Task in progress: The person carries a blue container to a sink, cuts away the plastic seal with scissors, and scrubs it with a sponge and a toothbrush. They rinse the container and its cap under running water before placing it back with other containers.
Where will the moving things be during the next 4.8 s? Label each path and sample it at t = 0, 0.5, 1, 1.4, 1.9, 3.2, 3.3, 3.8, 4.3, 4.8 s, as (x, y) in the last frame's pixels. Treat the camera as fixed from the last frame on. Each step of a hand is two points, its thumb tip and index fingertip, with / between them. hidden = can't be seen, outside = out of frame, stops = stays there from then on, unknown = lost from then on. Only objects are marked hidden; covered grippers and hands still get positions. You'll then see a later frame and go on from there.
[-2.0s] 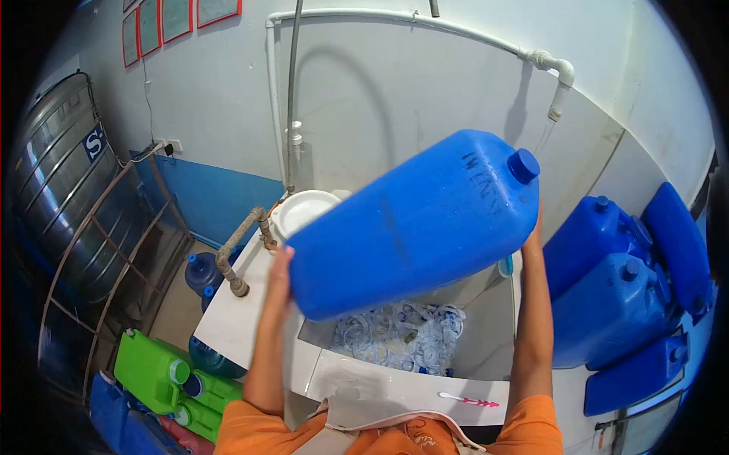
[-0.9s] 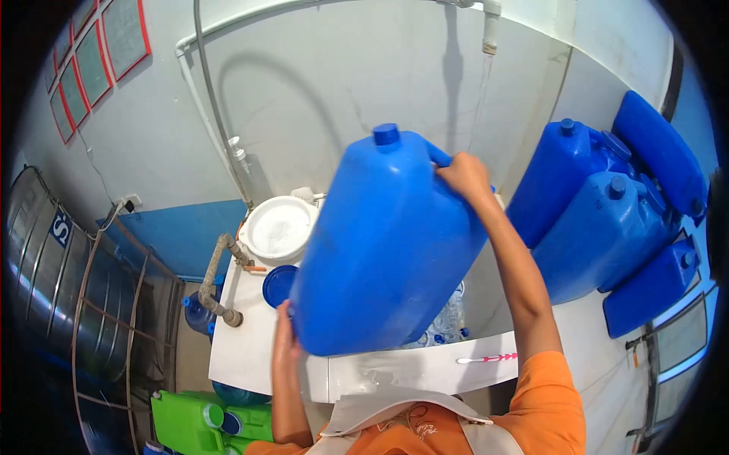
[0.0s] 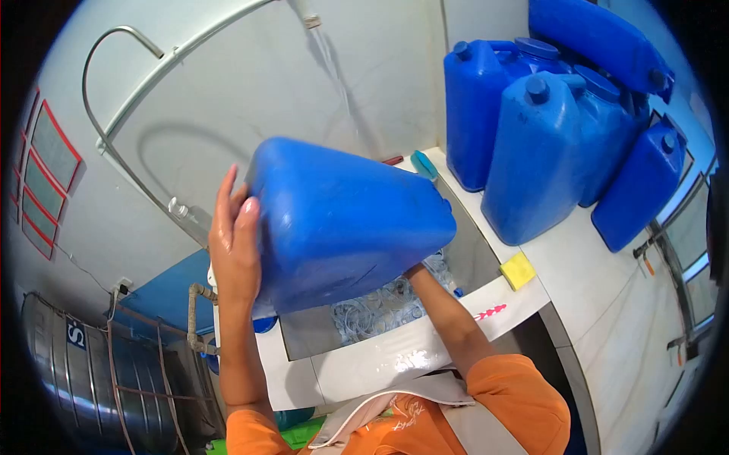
blue jerrycan with black handwriting: (347, 222) (342, 202) (369, 211) hidden hidden (382, 204) (382, 205) (376, 209) (374, 209) (336, 197)
orange valve lever: hidden hidden (227, 303) (214, 296) (212, 294) (212, 296) (211, 296) (209, 297) (215, 300) (229, 304)
left hand: (244, 194)/(230, 165) (287, 127)/(277, 106) (228, 296)/(227, 296) (195, 288)/(199, 289) (195, 287)/(202, 288) (202, 291)/(195, 292) (202, 291)/(194, 291) (201, 290)/(195, 291) (214, 293)/(212, 293) (222, 268)/(219, 252)
right hand: (390, 223)/(385, 217) (398, 225)/(384, 218) (384, 252)/(380, 241) unknown

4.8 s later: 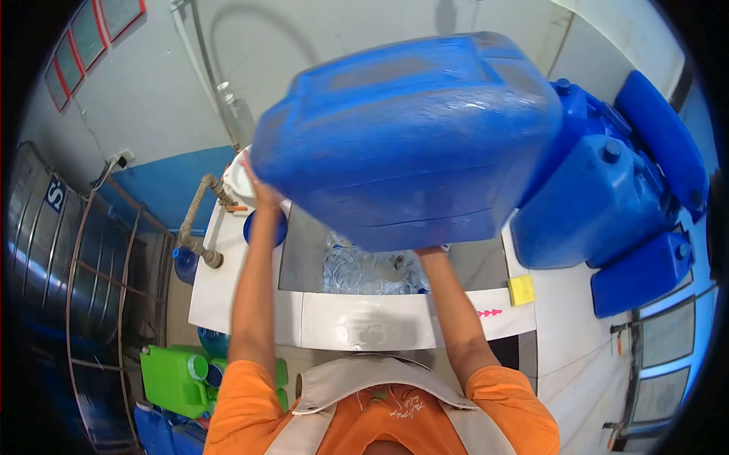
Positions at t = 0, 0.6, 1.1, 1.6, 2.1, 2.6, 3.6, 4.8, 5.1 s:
blue jerrycan with black handwriting: (404, 148) (436, 155) (437, 209) (437, 208) (426, 212) (386, 198) (382, 205) (387, 202) (411, 210)
left hand: (255, 166)/(256, 151) (256, 190)/(255, 180) (440, 208)/(445, 178) (448, 185)/(446, 171) (425, 208)/(425, 195) (341, 205)/(337, 172) (321, 239)/(315, 211) (330, 226)/(328, 199) (400, 212)/(402, 194)
right hand: (433, 204)/(416, 196) (483, 214)/(471, 202) (462, 191)/(478, 183) (437, 141)/(434, 149) (435, 134)/(430, 137) (442, 146)/(441, 148) (426, 200)/(417, 202) (475, 164)/(476, 159) (465, 140)/(466, 133)

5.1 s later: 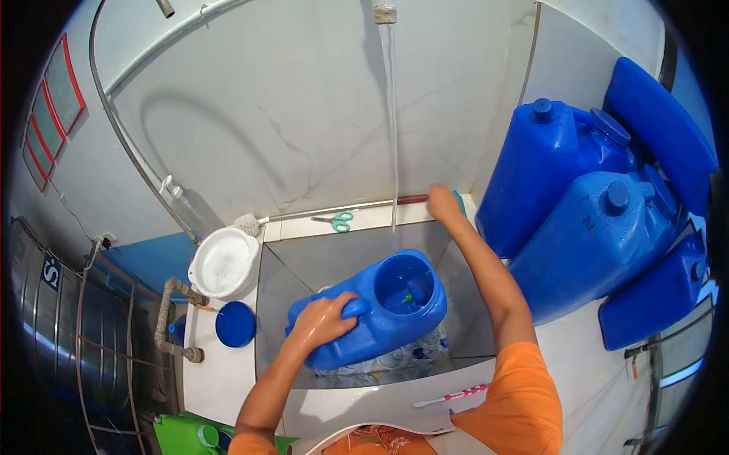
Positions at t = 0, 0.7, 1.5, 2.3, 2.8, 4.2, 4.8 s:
blue jerrycan with black handwriting: (367, 312) (403, 290) (406, 303) (378, 248) (384, 234) (387, 335) (383, 337)
large round blue cap: (235, 324) (235, 324) (235, 324) (230, 327) (205, 326) (473, 311) (381, 245)
left hand: (354, 316)/(355, 294) (408, 253)/(397, 240) (320, 320)/(320, 302) (231, 336)/(228, 337) (193, 326)/(199, 325) (393, 367)/(378, 349) (373, 364)/(363, 350)
right hand: (433, 197)/(433, 187) (387, 216)/(384, 222) (388, 305)/(404, 274) (458, 305)/(448, 290) (463, 302)/(457, 284) (503, 296)/(500, 286) (386, 265)/(381, 261)

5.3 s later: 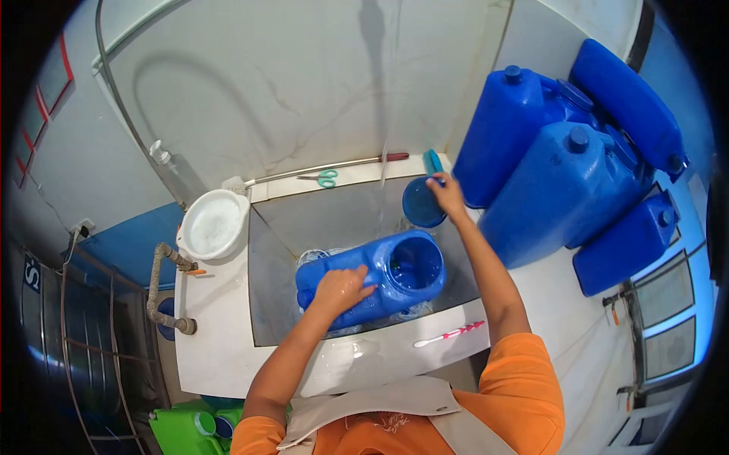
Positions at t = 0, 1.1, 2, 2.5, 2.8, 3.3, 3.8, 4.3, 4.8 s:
blue jerrycan with black handwriting: (370, 280) (373, 263) (619, 285) (607, 271) (586, 272) stops
large round blue cap: (424, 202) (416, 230) (694, 245) (675, 239) (669, 233) stops
left hand: (374, 287)/(361, 275) (376, 255)/(367, 244) (684, 269)/(673, 253) (686, 241)/(684, 217) (579, 336)/(586, 323) outside outside outside outside
right hand: (431, 175)/(434, 173) (443, 254)/(454, 284) (609, 348)/(616, 332) (603, 308)/(604, 299) (538, 349)/(548, 335) outside outside outside outside

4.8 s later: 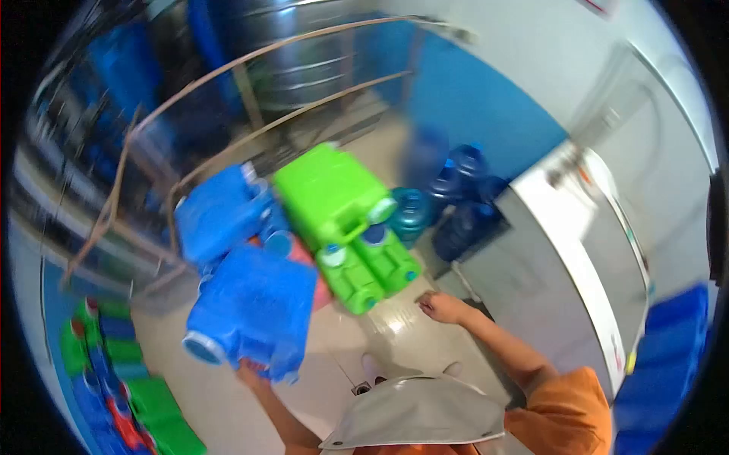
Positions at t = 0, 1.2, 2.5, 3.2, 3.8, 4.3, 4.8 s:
blue jerrycan with white-rimmed lid: (253, 311) (623, 266) (604, 269) (599, 261) (603, 264) (601, 267) (592, 261)
yellow sponge: (631, 362) (648, 325) hidden (631, 210) hidden hidden (610, 269)
left hand: (245, 353)/(248, 354) (652, 264)/(654, 253) (632, 256)/(623, 245) (623, 234)/(614, 230) (633, 239)/(623, 241) (631, 240)/(621, 236) (617, 225)/(610, 230)
right hand: (423, 305)/(419, 301) (653, 322)/(652, 323) (647, 229)/(645, 235) (636, 210)/(631, 214) (630, 249)/(630, 244) (619, 254)/(616, 250) (612, 277)/(618, 265)

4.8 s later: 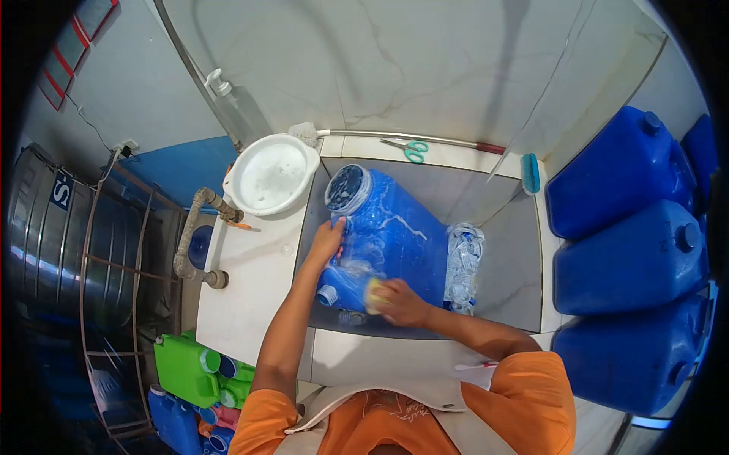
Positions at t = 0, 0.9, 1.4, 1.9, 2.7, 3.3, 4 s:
blue jerrycan with white-rimmed lid: (385, 245) (382, 246) (386, 250) (406, 262) (406, 249) (409, 253) (404, 245)
yellow sponge: (375, 296) (436, 268) (440, 246) (458, 224) (397, 184) (421, 192) (466, 226)
left hand: (346, 213)/(345, 227) (337, 220)/(337, 236) (332, 222)/(334, 241) (372, 251)/(362, 263) (382, 226)/(375, 208) (403, 226)/(391, 205) (382, 222)/(374, 209)
right hand: (383, 309)/(371, 299) (428, 269)/(436, 258) (434, 243)/(441, 237) (457, 224)/(449, 221) (404, 189)/(407, 176) (424, 202)/(431, 191) (452, 227)/(448, 225)

